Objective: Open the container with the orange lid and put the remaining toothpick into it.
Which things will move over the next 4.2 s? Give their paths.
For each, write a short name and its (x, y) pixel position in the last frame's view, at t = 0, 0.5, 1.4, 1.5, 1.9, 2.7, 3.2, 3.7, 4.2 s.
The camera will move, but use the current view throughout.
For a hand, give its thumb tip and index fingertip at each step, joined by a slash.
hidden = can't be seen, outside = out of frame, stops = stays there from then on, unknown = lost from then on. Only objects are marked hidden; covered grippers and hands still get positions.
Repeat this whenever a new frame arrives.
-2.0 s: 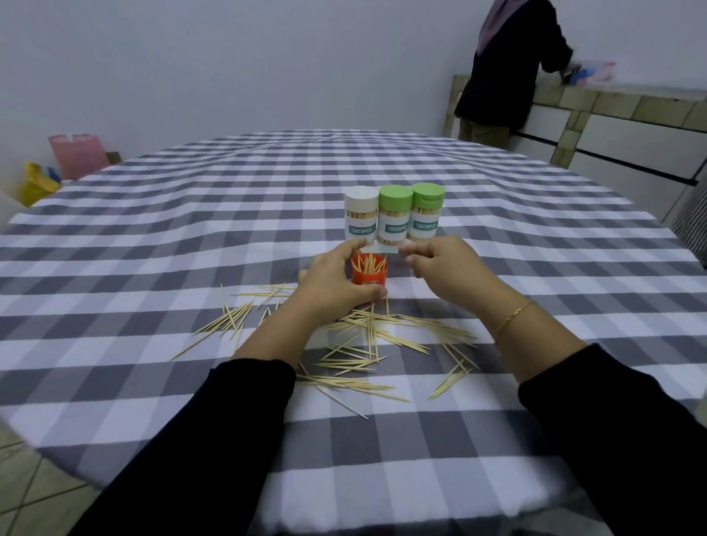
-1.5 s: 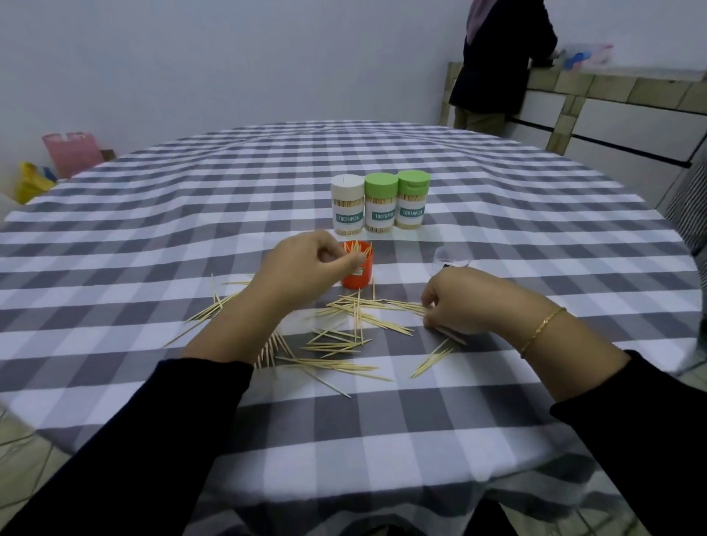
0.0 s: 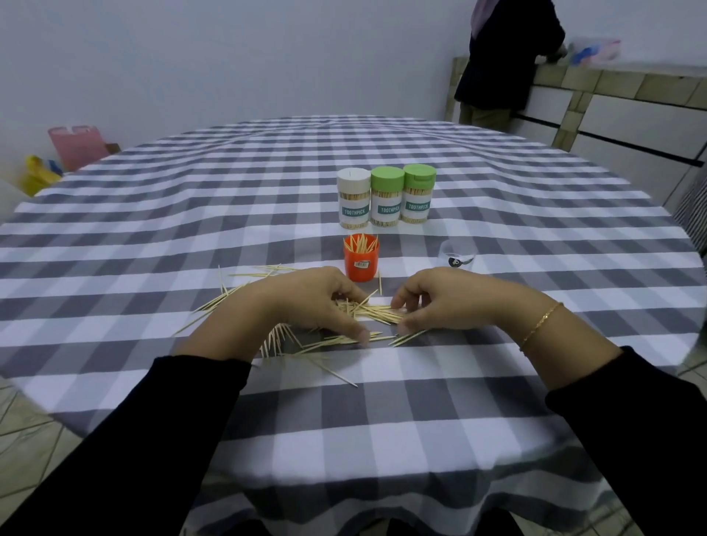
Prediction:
bunch of wooden toothpicks: (382, 315) (374, 314) (363, 302) (364, 301) (367, 300) (389, 259) (407, 199) (375, 219) (364, 237)
bunch of wooden toothpicks: (349, 315) (348, 308) (348, 301) (350, 301) (354, 301) (357, 287) (359, 278) (317, 229) (333, 181)
left hand: (373, 335)/(376, 302) (368, 320)/(367, 299) (350, 296)/(347, 304) (351, 296)/(350, 298) (354, 297)/(351, 290) (346, 294)/(338, 291) (357, 273)/(356, 263) (319, 233)/(330, 242) (339, 184)/(352, 188)
right hand: (391, 325)/(386, 307) (382, 307)/(379, 299) (370, 295)/(365, 294) (372, 291)/(365, 289) (381, 286)/(372, 278) (409, 264)/(395, 267) (406, 186)/(392, 193) (373, 209)/(359, 213) (364, 221)/(353, 213)

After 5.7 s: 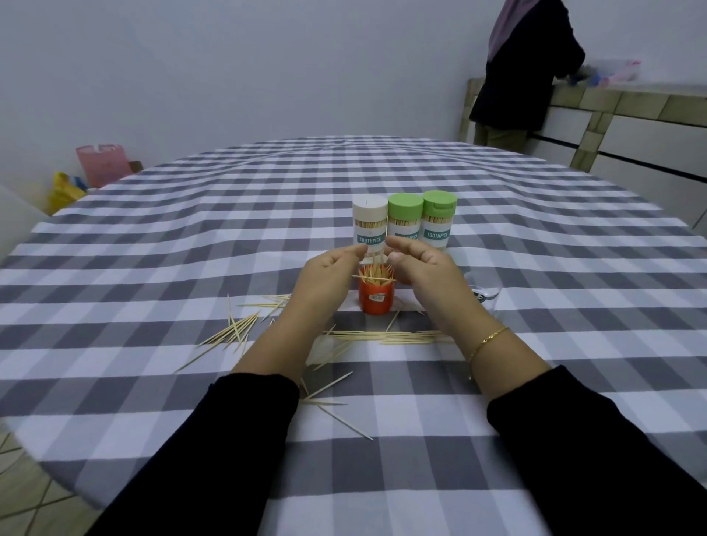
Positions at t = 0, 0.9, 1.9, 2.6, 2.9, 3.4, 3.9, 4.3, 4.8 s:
bunch of wooden toothpicks: (387, 336) (387, 336) (387, 336) (387, 349) (390, 355) (375, 353) (355, 357) (353, 352) (341, 357)
left hand: (354, 245)/(364, 242) (345, 245)/(340, 222) (339, 252)/(346, 245) (343, 315)/(346, 308) (352, 349)/(347, 318) (354, 334)/(365, 322) (345, 316)/(344, 305) (352, 338)/(353, 330) (334, 311)/(337, 319)
right hand: (390, 257)/(383, 239) (389, 265)/(385, 264) (400, 300)/(398, 296) (411, 317)/(412, 319) (426, 344)/(413, 330) (388, 333)/(385, 336) (369, 340)/(343, 302) (370, 334)/(341, 300) (360, 336)/(354, 322)

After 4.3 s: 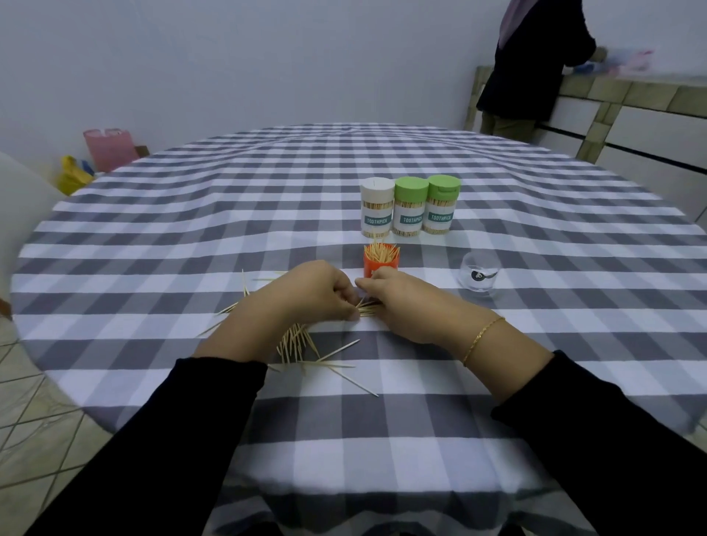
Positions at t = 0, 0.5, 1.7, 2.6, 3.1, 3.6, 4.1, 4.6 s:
bunch of wooden toothpicks: (366, 306) (357, 309) (373, 303) (392, 233) (375, 252) (369, 260) (372, 256) (375, 253)
left hand: (360, 310)/(360, 304) (343, 285)/(345, 293) (393, 277)/(351, 215) (384, 276)/(346, 220) (381, 268)/(359, 215) (379, 267)/(365, 212) (384, 273)/(345, 207) (275, 268)/(263, 263)
right hand: (375, 307)/(349, 276) (367, 309)/(361, 296) (388, 292)/(374, 279) (388, 229)/(381, 226) (379, 235)/(368, 230) (370, 233)/(362, 220) (366, 239)/(355, 219) (433, 288)/(431, 271)

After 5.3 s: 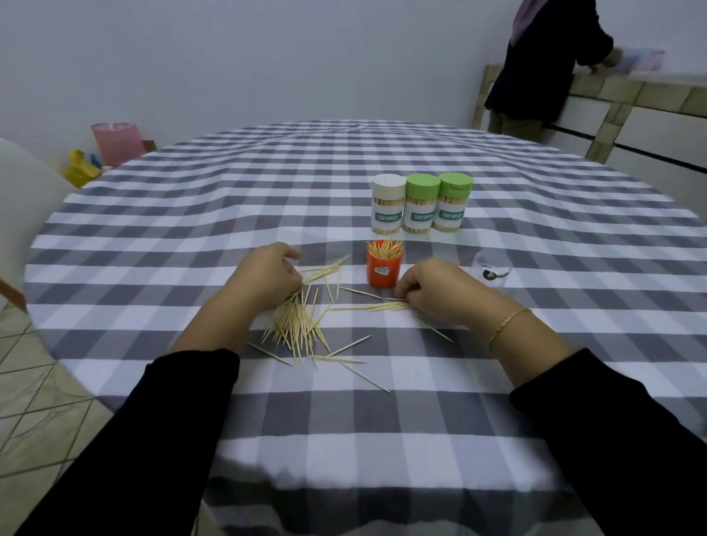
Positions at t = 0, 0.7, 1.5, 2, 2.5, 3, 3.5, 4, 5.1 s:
bunch of wooden toothpicks: (384, 305) (398, 309) (369, 307) (353, 305) (359, 299) (344, 306) (346, 305) (346, 310) (338, 314)
left hand: (295, 272)/(299, 253) (363, 302)/(368, 288) (318, 268)/(312, 262) (335, 285)/(343, 281) (346, 296)/(359, 280) (341, 287)/(347, 266) (328, 287)/(342, 273) (340, 301)/(349, 284) (318, 278)/(336, 262)
right hand: (410, 291)/(391, 297) (430, 320)/(421, 309) (381, 305)/(370, 292) (365, 299)/(350, 293) (359, 299)/(345, 259) (355, 297)/(338, 279) (352, 306)/(338, 281) (352, 303)/(338, 290) (350, 303)/(345, 297)

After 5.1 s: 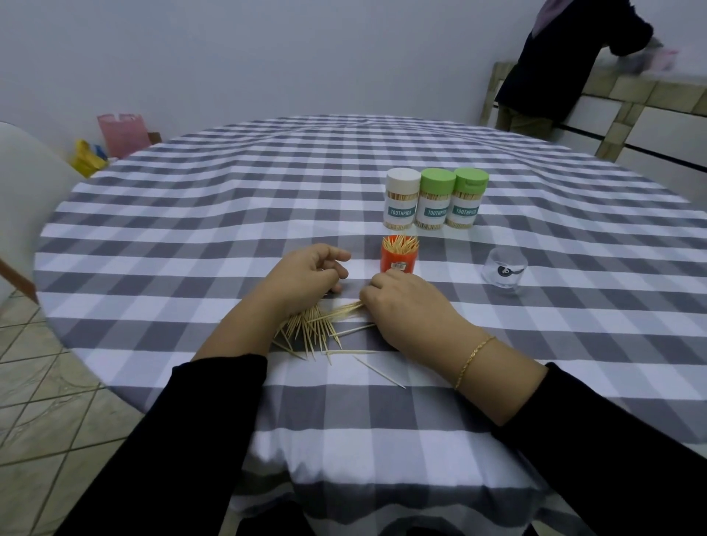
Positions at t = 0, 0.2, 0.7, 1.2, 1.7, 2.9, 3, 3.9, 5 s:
bunch of wooden toothpicks: (350, 308) (361, 295) (434, 201) (438, 193) (412, 214) (400, 245) stops
bunch of wooden toothpicks: hidden hidden (391, 294) (391, 294) (391, 294) (391, 294) (391, 294) (391, 294) (365, 307)
bunch of wooden toothpicks: hidden hidden hidden (288, 298) (288, 298) (288, 298) (288, 298) (294, 298) (313, 304)
left hand: (331, 272)/(349, 256) (331, 270)/(350, 256) (395, 261)/(375, 212) (411, 265)/(379, 213) (410, 265)/(380, 218) (398, 260)/(369, 206) (397, 263)/(362, 204) (295, 283)/(299, 261) (301, 308)/(326, 285)
right hand: (364, 297)/(357, 291) (378, 296)/(370, 286) (435, 196)/(420, 201) (437, 192)/(422, 192) (407, 217)/(396, 218) (378, 241)/(377, 205) (382, 240)/(373, 224) (415, 279)/(423, 281) (362, 318)/(358, 290)

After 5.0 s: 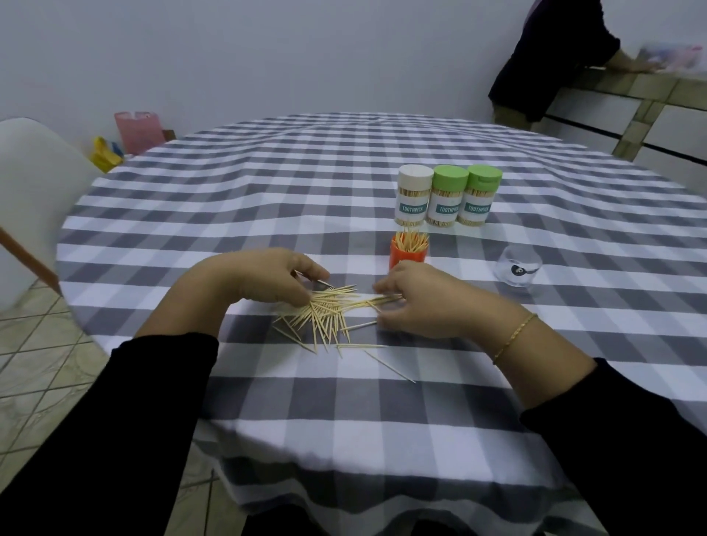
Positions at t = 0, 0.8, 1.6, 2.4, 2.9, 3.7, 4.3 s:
bunch of wooden toothpicks: (376, 301) (362, 298) (382, 296) (420, 222) (410, 236) (415, 243) hidden
bunch of wooden toothpicks: (324, 298) (338, 296) (335, 289) (345, 257) (357, 223) (407, 206) (414, 225)
left hand: (312, 301)/(336, 280) (340, 305)/(350, 282) (316, 287)/(309, 291) (331, 255)/(330, 261) (357, 223)/(361, 237) (404, 212)/(417, 213) (411, 223)/(426, 222)
right hand: (372, 313)/(368, 286) (368, 289)/(361, 289) (398, 285)/(396, 281) (421, 207)/(414, 208) (411, 230)/(408, 229) (429, 204)/(408, 205) (407, 219)/(406, 204)

